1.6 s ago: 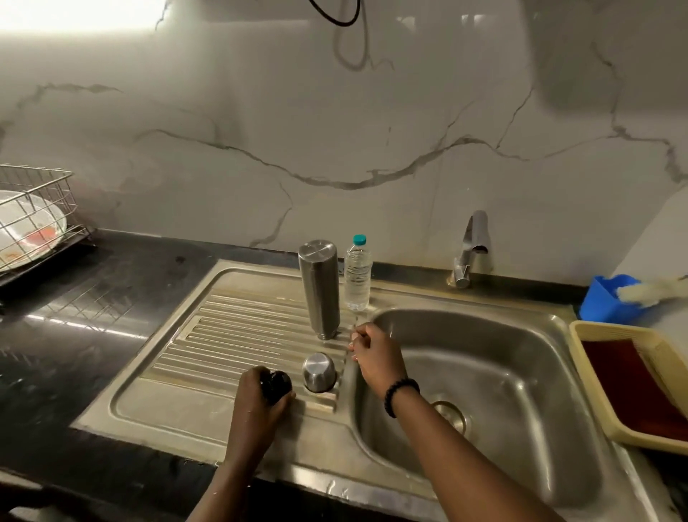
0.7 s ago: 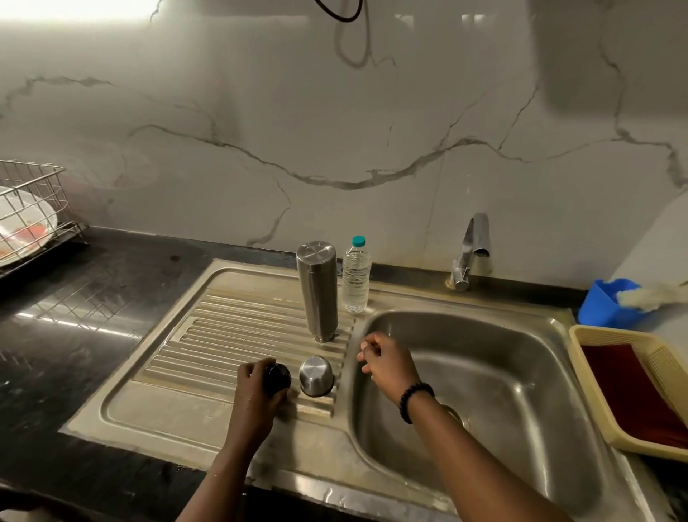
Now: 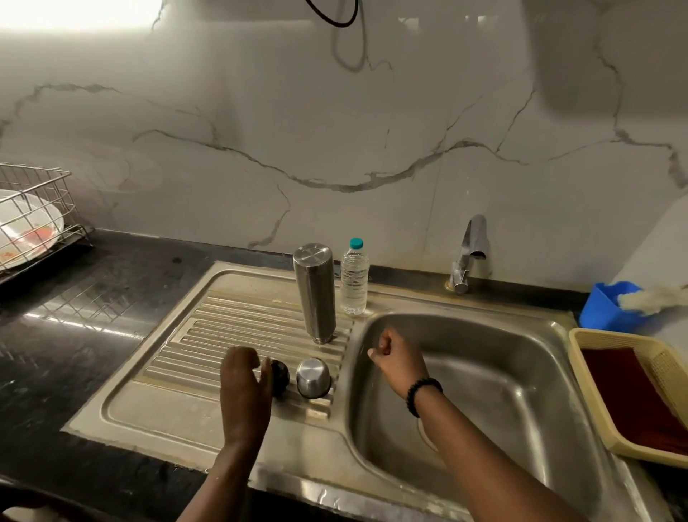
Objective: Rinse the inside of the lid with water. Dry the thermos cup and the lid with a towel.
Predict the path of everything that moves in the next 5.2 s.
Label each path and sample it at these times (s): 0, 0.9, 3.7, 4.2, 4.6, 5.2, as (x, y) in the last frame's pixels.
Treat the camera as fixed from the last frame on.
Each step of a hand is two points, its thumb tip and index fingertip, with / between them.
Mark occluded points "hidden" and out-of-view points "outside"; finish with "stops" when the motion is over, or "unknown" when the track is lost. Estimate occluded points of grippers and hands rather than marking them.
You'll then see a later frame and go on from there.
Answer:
stainless steel thermos flask: (316, 293) (316, 293) (316, 293) (316, 293) (317, 293) (406, 298)
red towel: (635, 396) (635, 396) (516, 339) (509, 319) (504, 299) (494, 265)
left hand: (268, 365)/(263, 362) (450, 385)/(457, 363) (477, 315)/(478, 326) unknown
right hand: (373, 351)/(380, 352) (517, 343)/(507, 335) unknown

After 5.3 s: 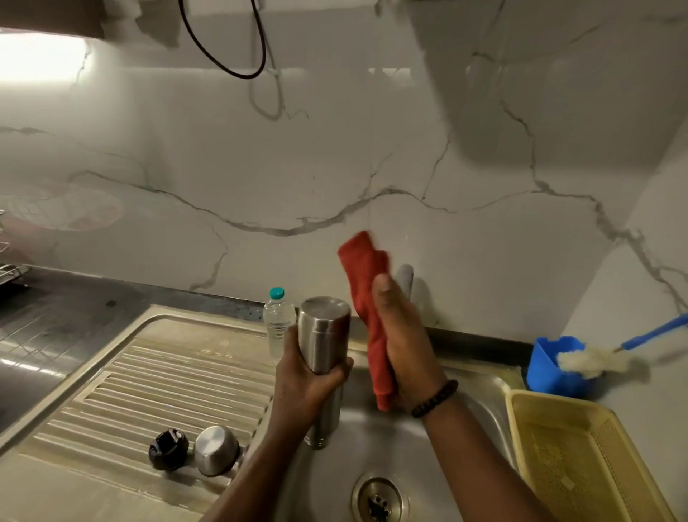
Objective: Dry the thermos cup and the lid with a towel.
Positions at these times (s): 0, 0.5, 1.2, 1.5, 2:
stainless steel thermos flask: (324, 366) (352, 371) (349, 367) stops
red towel: (369, 312) (366, 356) (379, 367) (377, 368) (375, 361)
left hand: (353, 367)/(321, 326) (392, 386)/(367, 341) (394, 384)/(364, 327) stops
right hand: (365, 290)/(354, 267) (352, 332)/(342, 316) (381, 311)/(375, 294) (380, 311)/(371, 293) (376, 307)/(367, 287)

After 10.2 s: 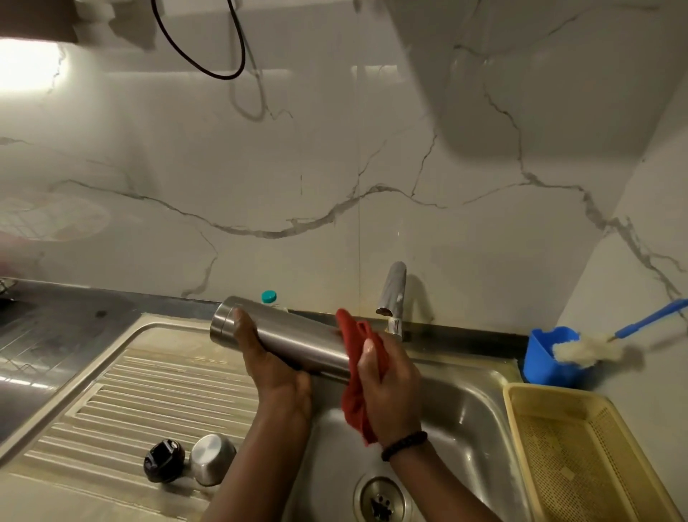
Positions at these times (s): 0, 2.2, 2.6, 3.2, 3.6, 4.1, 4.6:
stainless steel thermos flask: (296, 339) (351, 350) (345, 358) (317, 350) (343, 374) (346, 354) hidden
red towel: (357, 373) hidden hidden (408, 428) (349, 337) (372, 316) hidden
left hand: (250, 314)/(268, 323) (395, 401)/(361, 363) (391, 405)/(357, 365) (355, 386)/(319, 357) (361, 413)/(344, 374) (351, 399)/(324, 353) unknown

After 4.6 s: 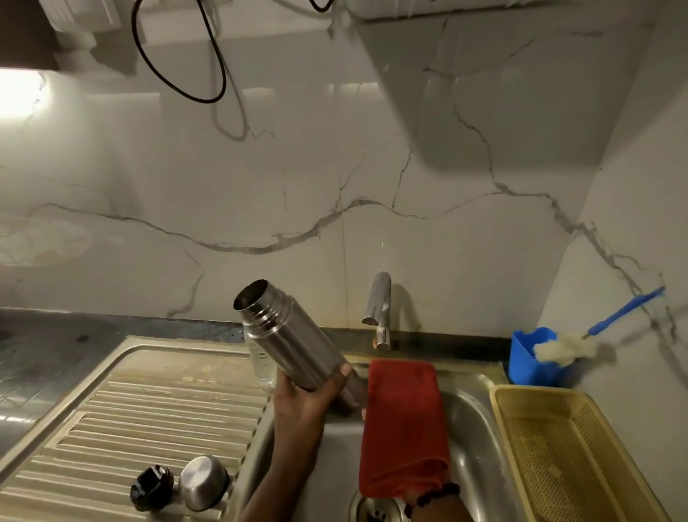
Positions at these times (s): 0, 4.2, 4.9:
steel thermos cup: (203, 482) (332, 378) (337, 383)

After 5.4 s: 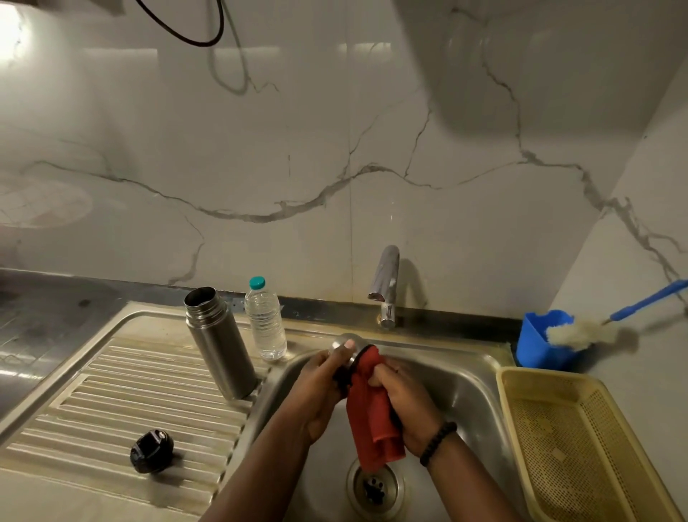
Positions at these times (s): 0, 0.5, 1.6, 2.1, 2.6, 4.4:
steel thermos cup: (349, 361) (323, 348) hidden (392, 339) (400, 347) (350, 402)
red towel: (372, 412) (389, 399) (384, 363) (400, 395) (408, 356) (397, 437)
left hand: (353, 342)/(359, 354) (337, 333)/(330, 333) (370, 333)/(392, 336) (390, 353)/(401, 359) (399, 357)/(415, 365) (366, 423)/(374, 374)
right hand: (370, 370)/(360, 380) (388, 375)/(368, 379) (395, 335)/(387, 327) (411, 338)/(395, 336) (431, 331)/(410, 329) (372, 404)/(364, 410)

